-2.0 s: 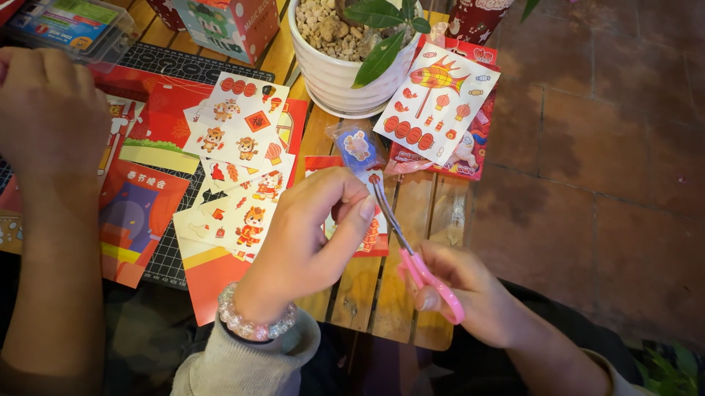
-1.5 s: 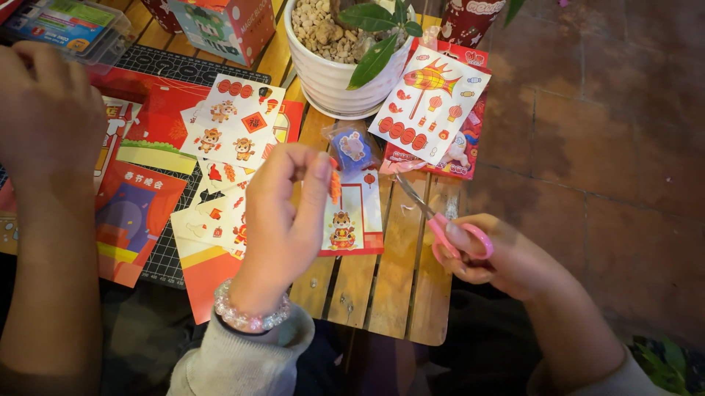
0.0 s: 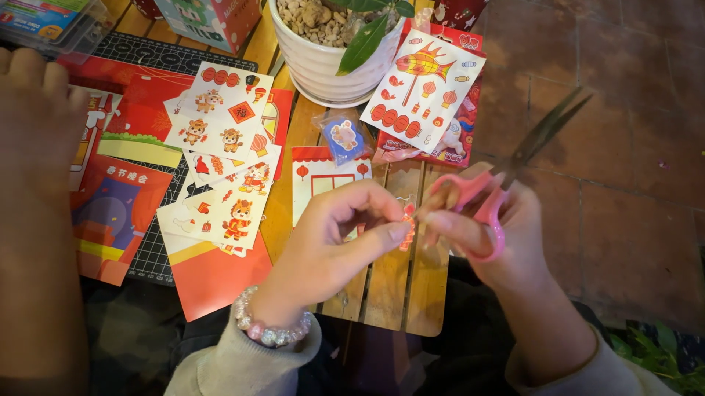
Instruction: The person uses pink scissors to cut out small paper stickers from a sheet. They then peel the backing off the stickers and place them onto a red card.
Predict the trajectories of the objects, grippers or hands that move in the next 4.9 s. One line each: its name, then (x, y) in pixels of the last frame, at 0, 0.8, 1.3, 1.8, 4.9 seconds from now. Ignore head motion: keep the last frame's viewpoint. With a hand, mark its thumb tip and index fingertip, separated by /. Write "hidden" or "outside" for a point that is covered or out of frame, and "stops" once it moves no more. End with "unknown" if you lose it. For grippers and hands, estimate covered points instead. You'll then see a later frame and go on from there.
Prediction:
pink-handled scissors: (503, 180) (498, 181) (482, 198) (523, 200) (426, 255)
small red firecracker sticker: (408, 227) (403, 210) (399, 234) (436, 201) (408, 205)
left hand: (53, 127)/(51, 99) (50, 91)/(25, 70) (39, 75)/(39, 89) (38, 85)/(48, 97) (120, 120)/(115, 126)
right hand: (428, 222)/(429, 208) (423, 207)/(447, 218) (402, 232)/(429, 261) (437, 207)/(465, 210) (451, 312)/(440, 289)

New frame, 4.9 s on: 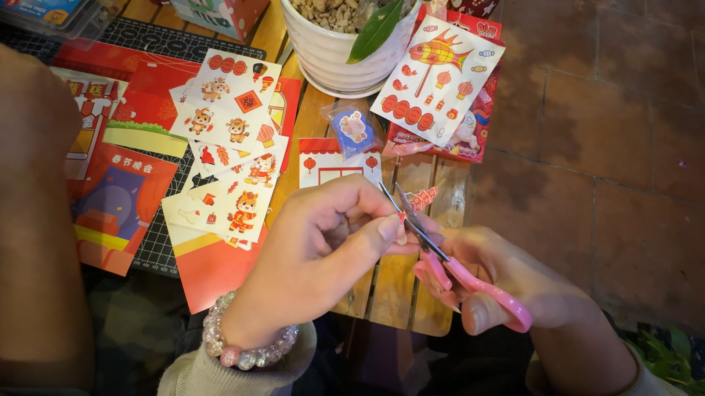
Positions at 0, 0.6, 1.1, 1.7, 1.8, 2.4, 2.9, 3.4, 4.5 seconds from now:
small red firecracker sticker: (419, 201) (413, 202) (414, 196) (423, 189) (420, 193) (420, 184) (421, 181) (422, 183) (424, 174)
left hand: (129, 109)/(125, 115) (302, 193)/(295, 205) (396, 217)/(397, 229) (399, 214)/(402, 226) (397, 215)/(403, 229) (398, 212)/(400, 225) (400, 209)/(401, 228) (399, 210)/(404, 224) (402, 206)/(415, 208)
right hand: (472, 321)/(455, 292) (461, 318)/(456, 291) (460, 309)/(449, 287) (459, 316)/(452, 289) (456, 317)/(451, 289) (453, 306)/(450, 287) (449, 305)/(448, 287) (444, 303)/(448, 285) (443, 300)/(443, 284)

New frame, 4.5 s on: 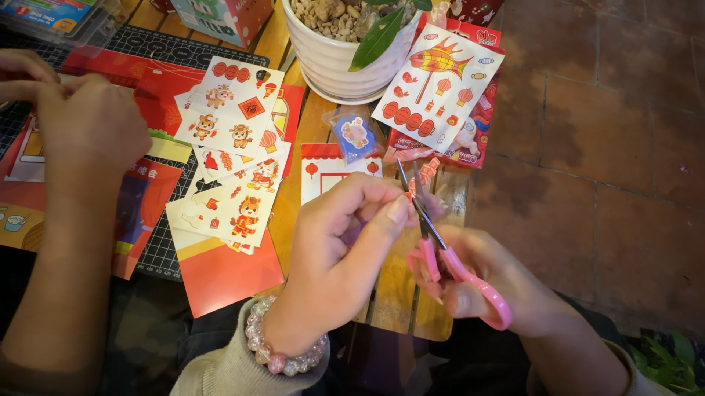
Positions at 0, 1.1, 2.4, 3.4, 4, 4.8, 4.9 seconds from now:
pink-handled scissors: (439, 245) (520, 253) (540, 236) (449, 249) (446, 248) stops
small red firecracker sticker: (423, 176) (446, 214) (443, 216) (441, 185) (435, 184) stops
left hand: (402, 206)/(415, 209) (430, 232)/(425, 244) (424, 235)/(422, 247) (422, 213)/(422, 243) (420, 213)/(418, 237) (417, 211)/(415, 236) (411, 208)/(412, 230)
right hand: (442, 299)/(443, 285) (440, 232)/(454, 221) (454, 228)/(460, 242) (441, 306)/(433, 279) (433, 298)/(427, 279) stops

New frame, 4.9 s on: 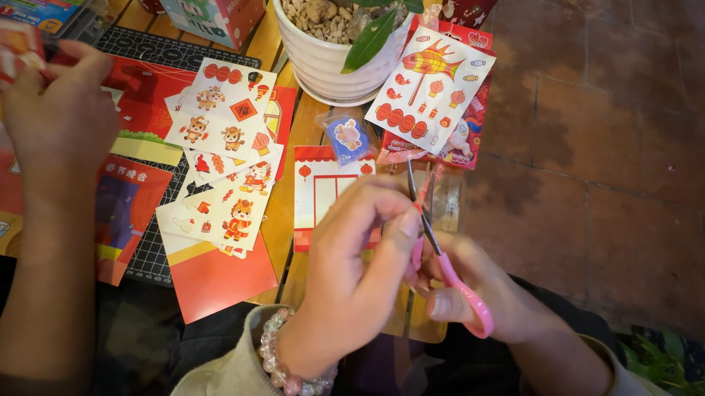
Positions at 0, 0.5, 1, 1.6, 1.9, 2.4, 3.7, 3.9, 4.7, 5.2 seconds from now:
pink-handled scissors: (436, 251) (538, 220) (541, 228) (499, 226) (515, 236) (518, 237) (494, 239) (450, 259) (436, 259) (432, 260)
small red firecracker sticker: (426, 189) (419, 194) (448, 216) (425, 250) (425, 246) (427, 248) (417, 221) (399, 208) stops
left hand: (404, 212)/(406, 234) (401, 219)/(398, 236) (428, 234)/(400, 229) (421, 247)/(397, 259) (418, 239)/(403, 259) (422, 243)/(397, 261) (406, 219)/(397, 243) (387, 210)/(388, 225) (395, 215)/(388, 233) (390, 211)/(384, 229)
right hand: (430, 304)/(426, 280) (445, 245)/(450, 241) (451, 233)/(449, 238) (427, 258)/(435, 263) (432, 260)/(438, 276) (436, 263)/(439, 271) (453, 281)/(445, 270) (461, 326)/(440, 299) (442, 325)/(427, 300) (427, 319)/(425, 297)

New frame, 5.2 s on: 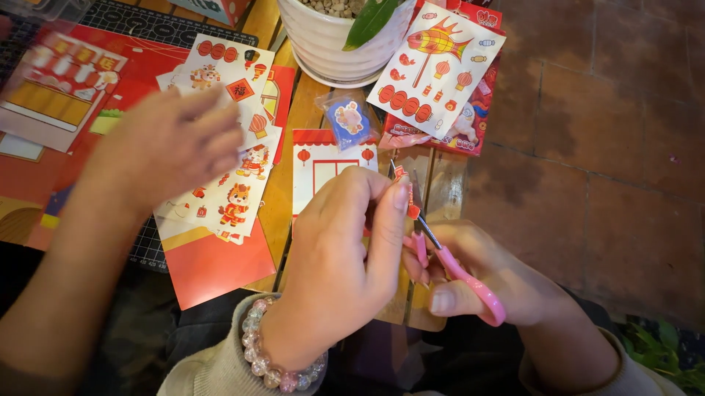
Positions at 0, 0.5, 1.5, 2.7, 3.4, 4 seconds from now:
pink-handled scissors: (437, 246) (431, 244) (492, 215) (541, 225) (541, 175) (536, 189)
small red firecracker sticker: (408, 194) (401, 190) (399, 185) (438, 213) (421, 196) (436, 197)
left hand: (396, 194)/(389, 214) (392, 189)/(383, 211) (387, 185)/(385, 203) (430, 216)/(419, 227) (409, 197)/(408, 218) (426, 198)/(435, 211)
right hand: (432, 306)/(428, 284) (414, 296)/(428, 286) (468, 219)/(439, 231) (445, 222)/(460, 255) (455, 204)/(472, 183) (447, 224)/(475, 255)

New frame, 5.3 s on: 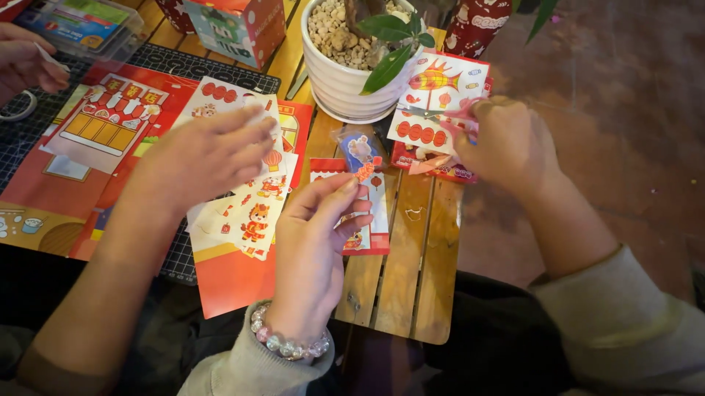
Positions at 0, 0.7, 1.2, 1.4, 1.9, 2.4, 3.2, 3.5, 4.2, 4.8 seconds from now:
pink-handled scissors: (452, 118) (419, 226) (419, 233) stops
small red firecracker sticker: (367, 171) (323, 223) (365, 251) (361, 248) (353, 222) (320, 217) (320, 213) (320, 213) (319, 206) (319, 214)
left hand: (352, 188)/(354, 179) (320, 247)/(317, 233) (358, 263)/(357, 250) (356, 261)/(357, 250) (369, 274)/(369, 254) (396, 307)/(379, 253) (396, 312)/(380, 257) (377, 279)/(365, 252) (367, 277)/(362, 265) (324, 254)/(325, 254)
right hand: (454, 127)/(475, 127) (442, 230)/(449, 226) (364, 240)/(366, 245) (365, 238)/(368, 241) (356, 216)/(360, 221) (315, 211)/(326, 211) (372, 217)/(331, 212) (345, 204)/(342, 194) (314, 205)/(329, 200) (371, 274)/(371, 274)

